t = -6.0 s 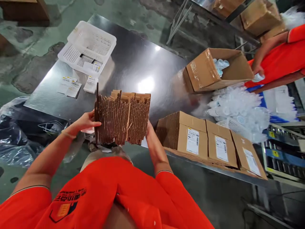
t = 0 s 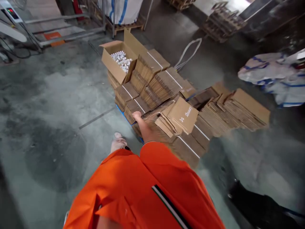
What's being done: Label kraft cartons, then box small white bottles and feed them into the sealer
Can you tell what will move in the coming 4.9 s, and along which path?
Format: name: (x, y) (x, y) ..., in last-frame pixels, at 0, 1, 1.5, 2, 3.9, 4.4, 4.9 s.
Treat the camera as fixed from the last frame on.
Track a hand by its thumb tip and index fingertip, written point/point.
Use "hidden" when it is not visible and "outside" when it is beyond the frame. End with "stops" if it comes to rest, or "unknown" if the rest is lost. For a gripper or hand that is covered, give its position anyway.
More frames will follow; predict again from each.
bundle of flat kraft cartons with white lettering: (136, 109) (133, 102) (117, 113) outside hidden hidden hidden
white plastic strap: (140, 106) (135, 95) (112, 107) outside hidden hidden hidden

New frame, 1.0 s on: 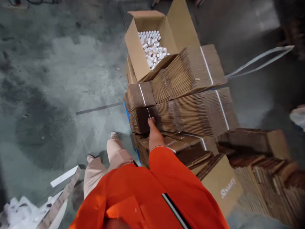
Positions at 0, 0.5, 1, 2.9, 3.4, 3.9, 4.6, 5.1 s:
bundle of flat kraft cartons with white lettering: (142, 120) (110, 137) outside hidden hidden hidden hidden hidden
white plastic strap: (149, 113) (103, 133) hidden hidden hidden hidden hidden hidden
right hand: (146, 115)/(149, 115) (109, 126)/(116, 130) outside/(12, 200) outside outside outside outside outside

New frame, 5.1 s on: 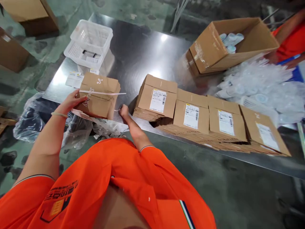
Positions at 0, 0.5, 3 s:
long strip of shipping labels: (85, 116) (75, 111) (85, 122)
left hand: (91, 96)/(86, 91) (67, 96)/(67, 97) (86, 136)/(87, 133)
right hand: (118, 106)/(119, 107) (108, 111)/(107, 109) (90, 110)/(91, 112)

